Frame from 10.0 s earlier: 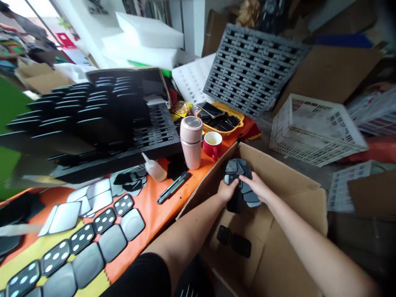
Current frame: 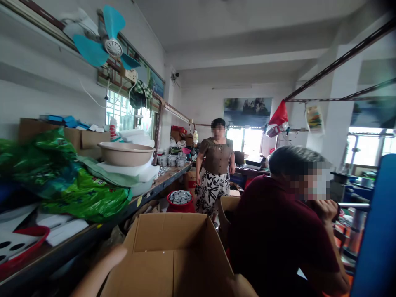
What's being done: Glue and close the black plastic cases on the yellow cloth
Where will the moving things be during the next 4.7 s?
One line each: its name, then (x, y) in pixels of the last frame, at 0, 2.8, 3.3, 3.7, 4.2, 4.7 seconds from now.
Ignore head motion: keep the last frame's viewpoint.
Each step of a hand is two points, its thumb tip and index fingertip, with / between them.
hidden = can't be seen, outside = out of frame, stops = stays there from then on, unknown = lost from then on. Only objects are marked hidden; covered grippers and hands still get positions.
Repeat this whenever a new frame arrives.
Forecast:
open brown cardboard box: (170, 257) outside outside (192, 267) (180, 210) (188, 176)
right hand: (229, 276)/(230, 272) outside outside (242, 244)/(239, 242) (215, 216)/(217, 213) (210, 183)/(211, 183)

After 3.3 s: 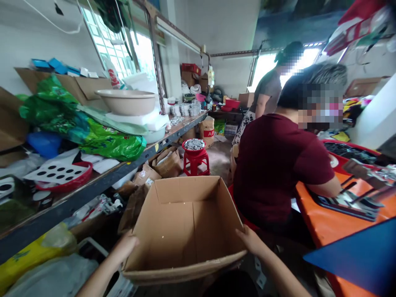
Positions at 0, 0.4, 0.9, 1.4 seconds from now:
open brown cardboard box: (184, 227) (185, 197) (181, 155) (191, 124)
left hand: (135, 245)/(144, 233) (132, 213)/(136, 210) (150, 153)/(148, 154) (165, 118)/(166, 120)
right hand: (236, 229)/(234, 228) (235, 187)/(234, 184) (213, 161)/(217, 159) (215, 130)/(218, 131)

